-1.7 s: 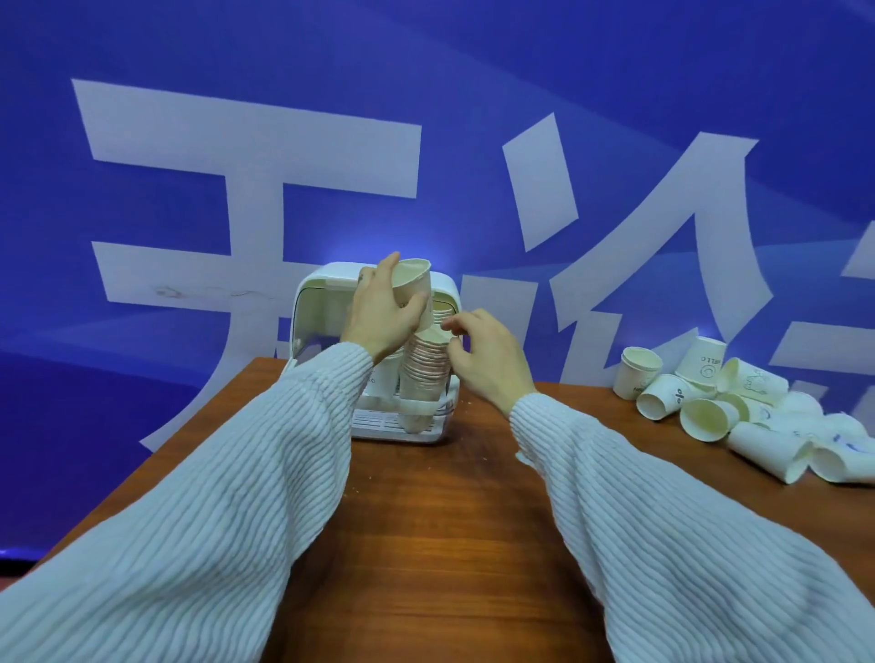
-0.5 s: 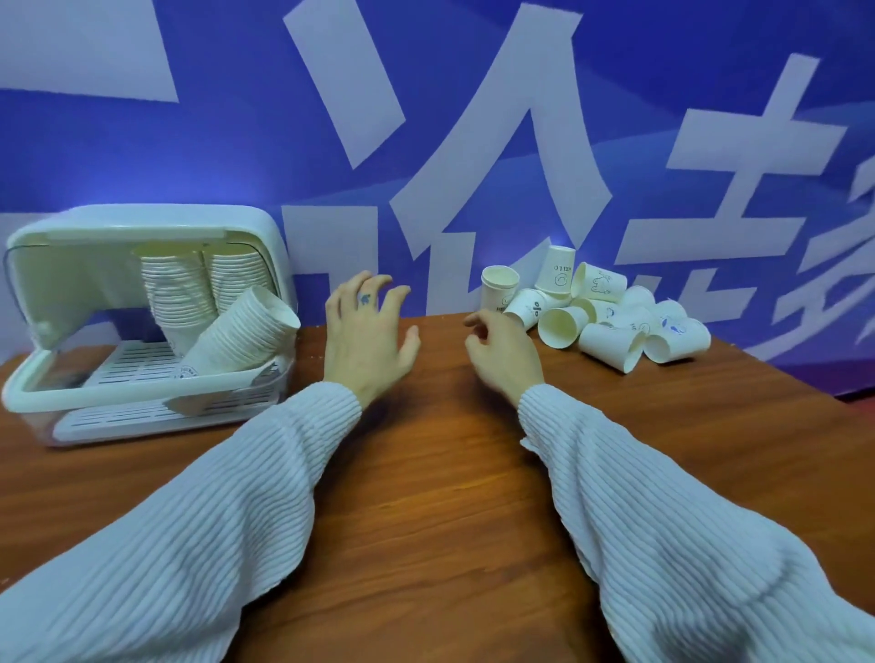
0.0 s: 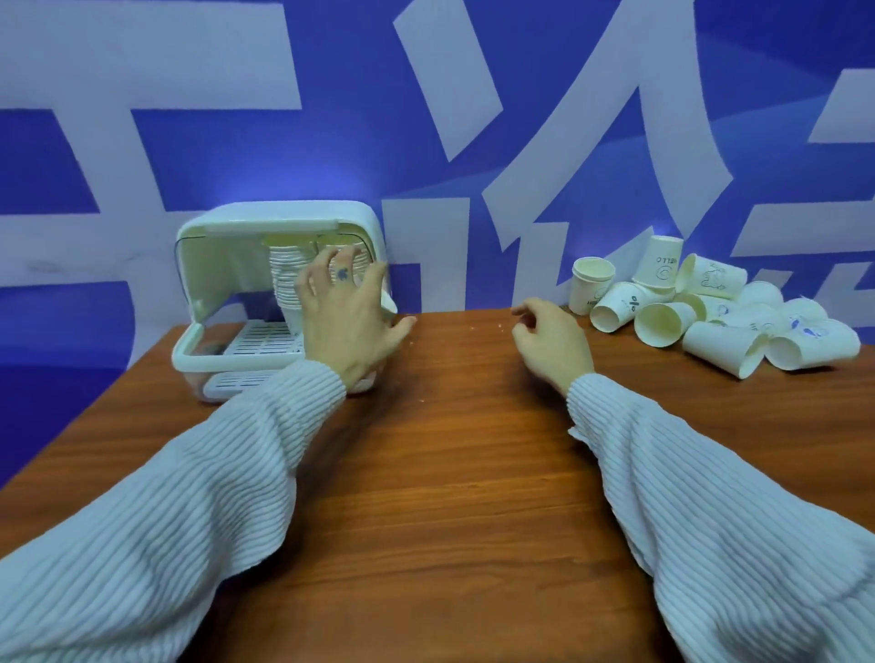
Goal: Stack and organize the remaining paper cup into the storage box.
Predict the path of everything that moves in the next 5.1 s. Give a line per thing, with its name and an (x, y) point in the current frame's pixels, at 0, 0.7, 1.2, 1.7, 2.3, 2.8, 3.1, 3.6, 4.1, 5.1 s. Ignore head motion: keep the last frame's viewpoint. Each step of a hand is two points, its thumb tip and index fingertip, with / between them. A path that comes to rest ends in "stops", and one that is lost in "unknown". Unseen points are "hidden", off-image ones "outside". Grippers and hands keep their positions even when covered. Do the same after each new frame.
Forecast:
stack of nested paper cups: (358, 325) (346, 311) (337, 313) (337, 313) (337, 313) (337, 313) (337, 313) (337, 313) (335, 310) (242, 293)
paper cup with blue logo: (589, 284) (589, 284) (589, 284) (591, 276) (558, 274) (345, 171) (218, 184) (264, 211) hidden hidden
paper cup with percent print: (618, 308) (618, 308) (618, 308) (617, 303) (583, 290) (460, 202) (341, 208) (328, 274) hidden hidden
left hand: (405, 317)/(377, 272) (358, 288)/(318, 247) (553, 315)/(547, 286) (577, 303)/(594, 270) (575, 284)/(554, 292) (333, 155)/(333, 171) (208, 182)/(205, 192) (254, 206)/(262, 210) (334, 291)/(324, 240) (255, 280)/(212, 270)
right hand: (520, 323)/(514, 308) (452, 304)/(445, 289) (586, 321)/(579, 309) (616, 318)/(609, 308) (549, 309)/(591, 234) (456, 224)/(452, 234) (346, 222)/(353, 247) (328, 303)/(346, 294) (333, 311)/(337, 246) (310, 334)/(313, 273)

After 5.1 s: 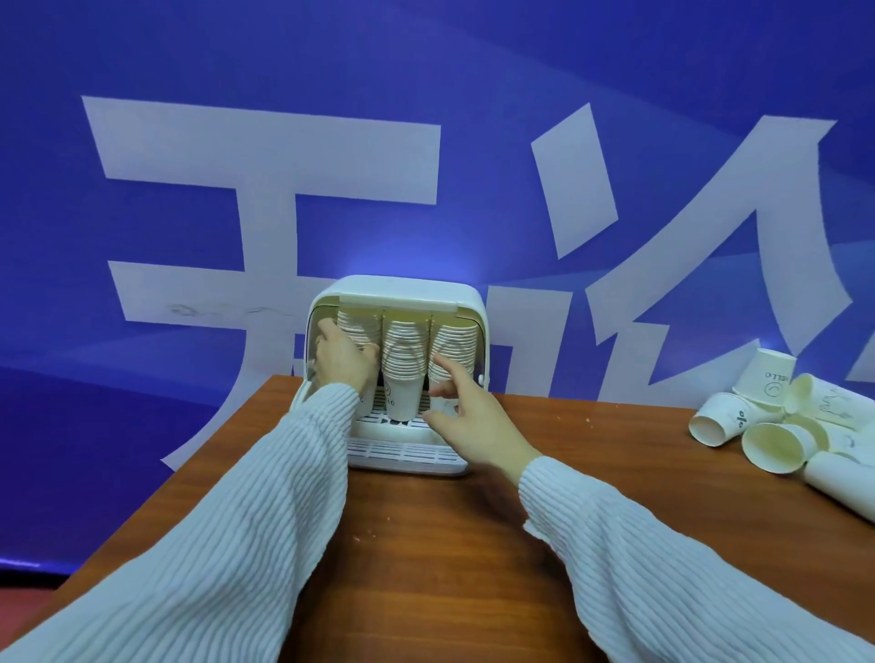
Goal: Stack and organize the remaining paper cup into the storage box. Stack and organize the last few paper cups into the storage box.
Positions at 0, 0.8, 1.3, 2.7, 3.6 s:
paper cup with percent print: (781, 446) (781, 446) (781, 446) (565, 361) (413, 356)
white paper cup: (842, 483) (842, 483) (842, 483) (621, 390) (433, 419)
left hand: (373, 348)/(336, 334) (600, 419)/(588, 403) (811, 509)/(788, 488) (555, 371)/(566, 359) (392, 360)/(397, 347)
right hand: (426, 411)/(434, 352) (609, 428)/(608, 404) (867, 517)/(868, 495) (658, 407)/(640, 395) (454, 398)/(443, 383)

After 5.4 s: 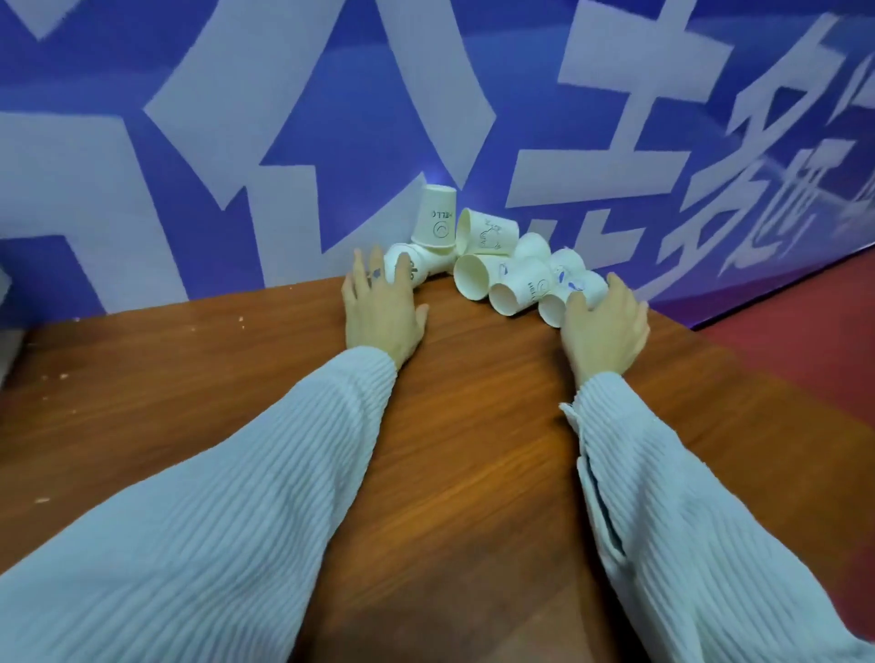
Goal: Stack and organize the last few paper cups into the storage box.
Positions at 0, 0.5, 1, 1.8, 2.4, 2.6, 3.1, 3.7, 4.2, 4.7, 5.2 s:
paper cup with percent print: (403, 265) (394, 283) (396, 318) outside outside outside outside hidden hidden hidden hidden
paper cup with blue logo: (571, 299) (565, 316) (557, 336) (51, 262) outside outside hidden hidden hidden hidden hidden

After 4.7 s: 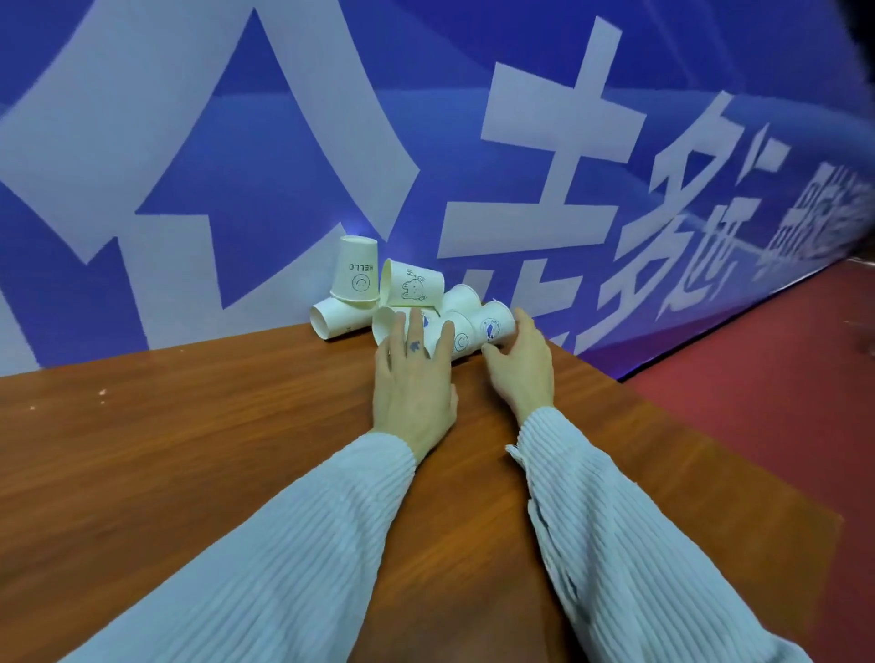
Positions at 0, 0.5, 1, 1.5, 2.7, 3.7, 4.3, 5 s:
paper cup with HELLO smiley: (454, 336) (453, 349) (376, 388) (108, 389) hidden hidden hidden hidden
paper cup with blue logo: (492, 324) (488, 335) (448, 361) (282, 347) outside hidden hidden hidden
left hand: (449, 377)/(440, 315) (444, 375)/(429, 335) (368, 446)/(336, 377) (59, 471)/(6, 416) unknown
right hand: (482, 339)/(504, 310) (506, 340)/(501, 329) (468, 381)/(464, 369) (297, 391)/(294, 376) outside outside (384, 391)/(373, 361) (401, 294)/(427, 262)

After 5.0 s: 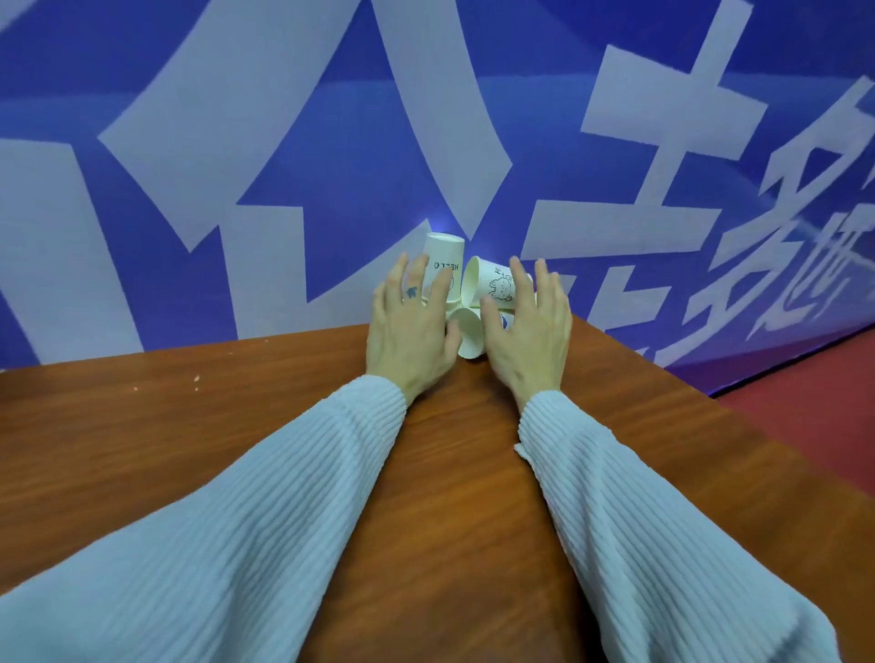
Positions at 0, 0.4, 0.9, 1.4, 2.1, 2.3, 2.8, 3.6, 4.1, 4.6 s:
paper cup with HELLO smiley: (443, 267) (443, 267) (439, 271) (382, 255) outside hidden hidden outside hidden hidden
paper cup with cartoon drawing: (492, 283) (492, 283) (488, 286) (455, 270) outside hidden outside hidden hidden hidden
left hand: (452, 321)/(439, 274) (446, 301)/(444, 231) (443, 272)/(427, 248) (385, 289)/(341, 255) unknown
right hand: (489, 297)/(517, 264) (497, 284)/(497, 252) (484, 310)/(493, 270) (442, 298)/(465, 244) outside unknown

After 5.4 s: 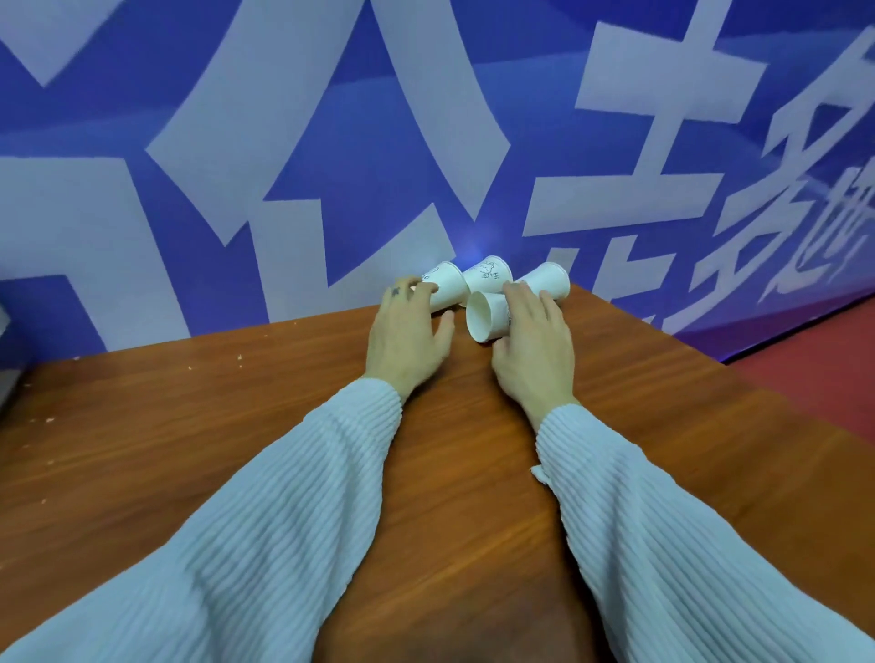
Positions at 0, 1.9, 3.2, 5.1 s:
white printed paper cup: (440, 287) (409, 305) outside hidden
paper cup with blue logo: (492, 316) (479, 328) outside hidden
left hand: (446, 313)/(431, 289) (423, 324)/(390, 285) unknown
right hand: (510, 341)/(511, 289) (473, 340)/(500, 309) outside unknown

